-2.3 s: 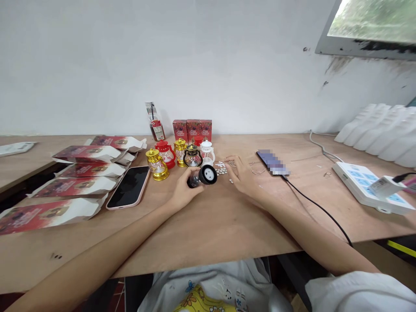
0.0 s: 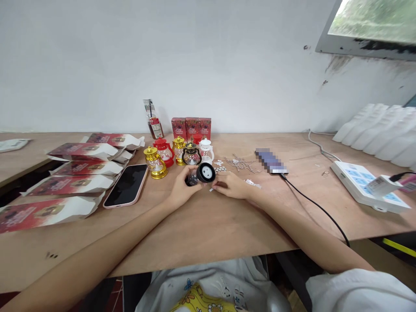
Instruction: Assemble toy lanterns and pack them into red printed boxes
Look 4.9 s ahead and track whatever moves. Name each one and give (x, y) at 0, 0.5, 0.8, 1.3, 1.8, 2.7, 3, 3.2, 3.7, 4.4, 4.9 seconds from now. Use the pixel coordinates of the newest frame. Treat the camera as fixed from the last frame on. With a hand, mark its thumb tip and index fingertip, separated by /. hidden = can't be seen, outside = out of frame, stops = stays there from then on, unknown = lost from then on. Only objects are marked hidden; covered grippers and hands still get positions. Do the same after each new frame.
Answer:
black toy lantern: (200, 175) (200, 175) (201, 177) (202, 179) (203, 180) (202, 182) (202, 181) (203, 183) (203, 180) (200, 177) (183, 167)
left hand: (206, 184)/(200, 171) (204, 184)/(198, 171) (204, 186)/(201, 172) (204, 188)/(204, 173) (204, 188)/(204, 173) (202, 190)/(203, 173) (201, 189)/(202, 173) (202, 190)/(203, 174) (202, 189)/(203, 173) (199, 185)/(198, 169) (192, 166)/(180, 156)
right hand: (214, 188)/(212, 189) (222, 166)/(222, 168) (219, 173)/(215, 176) (217, 175)/(213, 179) (217, 176)/(212, 179) (219, 176)/(214, 180) (217, 176)/(214, 181) (212, 178)/(221, 178) (232, 160)/(232, 159) (253, 157)/(249, 151) (225, 164)/(224, 167)

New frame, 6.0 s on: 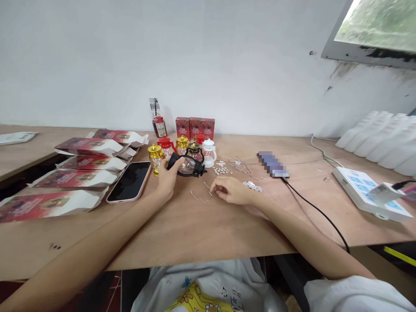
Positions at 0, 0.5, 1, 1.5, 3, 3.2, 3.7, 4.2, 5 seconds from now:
black toy lantern: (187, 166) (187, 167) (189, 168) (189, 167) (194, 171) (194, 171) (195, 171) (202, 168) (194, 166)
thin wire lantern handle: (202, 193) (200, 197) (196, 202) hidden (217, 174) (217, 174) (216, 172) hidden hidden
left hand: (184, 158)/(178, 159) (186, 160)/(178, 159) (188, 162)/(180, 160) (187, 161)/(179, 159) (189, 162)/(191, 164) (189, 162)/(191, 164) (188, 162)/(191, 163) (201, 170)/(190, 164) (197, 178)/(195, 171)
right hand: (218, 192)/(213, 194) (204, 194)/(205, 179) (198, 206)/(194, 187) (207, 204)/(203, 186) (208, 186)/(214, 167) (208, 186)/(213, 168) (208, 184)/(210, 166) (222, 178)/(217, 163) (205, 198)/(191, 186)

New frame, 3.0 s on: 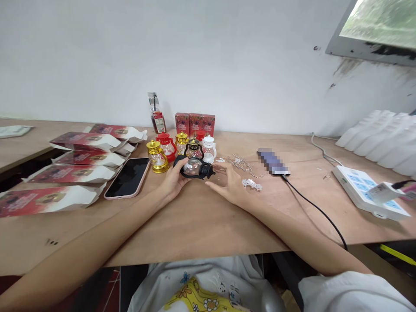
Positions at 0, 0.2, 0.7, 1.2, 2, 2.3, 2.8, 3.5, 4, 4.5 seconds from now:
black toy lantern: (194, 168) (194, 168) (195, 168) (202, 165) (193, 162) (196, 167) (215, 169) (224, 165) (223, 165) (226, 157)
red printed box: (85, 140) (85, 140) (85, 140) (85, 140) (85, 140) (85, 140) (85, 140) (93, 142) (93, 137) (116, 145)
left hand: (189, 159)/(190, 160) (188, 159)/(190, 160) (187, 159)/(190, 160) (201, 167)/(190, 160) (197, 175)/(194, 168) (205, 179)/(198, 164) (212, 195)/(210, 171) (108, 149)/(113, 133) (104, 135)/(92, 129) unknown
right hand: (207, 183)/(213, 164) (207, 183)/(213, 165) (208, 181)/(210, 163) (222, 175)/(216, 160) (204, 195)/(191, 183) (208, 186)/(204, 170) (220, 162)/(218, 166) (221, 169)/(231, 158) (220, 180)/(228, 163) (215, 185)/(215, 170)

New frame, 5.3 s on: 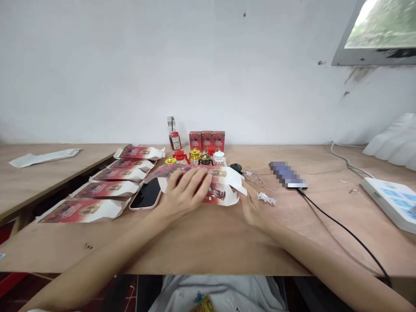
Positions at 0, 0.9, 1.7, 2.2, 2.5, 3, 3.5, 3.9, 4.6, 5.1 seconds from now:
black toy lantern: (236, 169) (236, 169) (236, 169) (236, 169) (236, 169) (236, 169) (236, 169) (236, 177) (223, 164) (216, 179)
red printed box: (199, 184) (203, 192) (201, 193) (196, 196) (197, 197) (204, 201) (204, 195) (215, 196) (213, 197) (212, 199)
left hand: (210, 192)/(212, 182) (209, 200)/(220, 187) (214, 202)/(213, 186) (215, 206)/(216, 194) (215, 208)/(216, 195) (220, 228)/(221, 216) (207, 190)/(193, 168) (219, 205)/(202, 180) (221, 206)/(203, 180) (221, 207)/(201, 171)
right hand: (235, 190)/(223, 189) (220, 201)/(222, 180) (225, 191)/(227, 187) (220, 201)/(221, 195) (219, 202)/(222, 195) (218, 221)/(211, 190) (212, 219)/(203, 211) (232, 183)/(233, 165) (222, 167)/(230, 141) (217, 187)/(216, 181)

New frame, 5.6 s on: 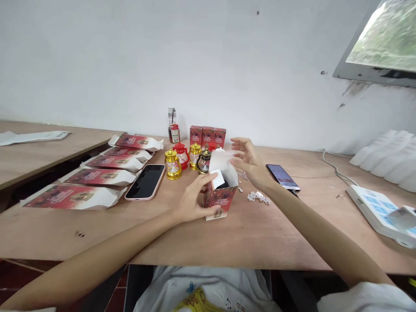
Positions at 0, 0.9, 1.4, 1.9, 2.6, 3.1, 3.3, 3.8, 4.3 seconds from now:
dark bronze toy lantern: (205, 161) (205, 161) (205, 161) (205, 161) (199, 189) (203, 183) (206, 187) stops
red printed box: (220, 195) (231, 179) (232, 141) stops
left hand: (218, 205)/(217, 174) (218, 203)/(209, 169) (217, 207)/(221, 191) (217, 207)/(221, 191) (207, 176)/(207, 171) (213, 193)/(210, 173) (214, 196)/(212, 178) (215, 198)/(213, 182) (214, 195)/(213, 181)
right hand: (230, 160)/(228, 143) (236, 177)/(232, 145) (232, 143)/(233, 131) (201, 148)/(206, 145) (211, 212)/(208, 203) (232, 184)/(230, 180) (230, 185)/(225, 181) (225, 187)/(221, 185) (224, 185)/(224, 187)

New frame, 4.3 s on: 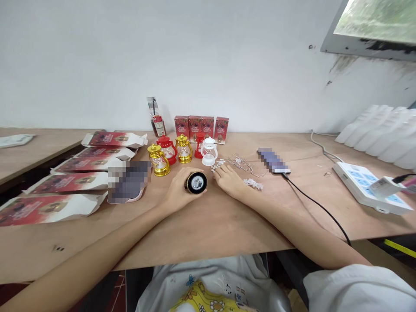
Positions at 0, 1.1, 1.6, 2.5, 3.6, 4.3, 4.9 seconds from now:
dark bronze toy lantern: (196, 183) (198, 184) (193, 178) (199, 183) (199, 181) (199, 184) (192, 175)
left hand: (205, 188)/(203, 174) (207, 188)/(204, 175) (204, 183)/(198, 169) (210, 189)/(207, 175) (208, 185)/(204, 173) (209, 188)/(207, 175) (202, 179)/(196, 166)
right hand: (215, 176)/(216, 178) (202, 187)/(202, 187) (221, 177)/(218, 176) (203, 184)/(203, 185) (220, 176)/(221, 175) (204, 186)/(203, 187) (215, 179)/(208, 169)

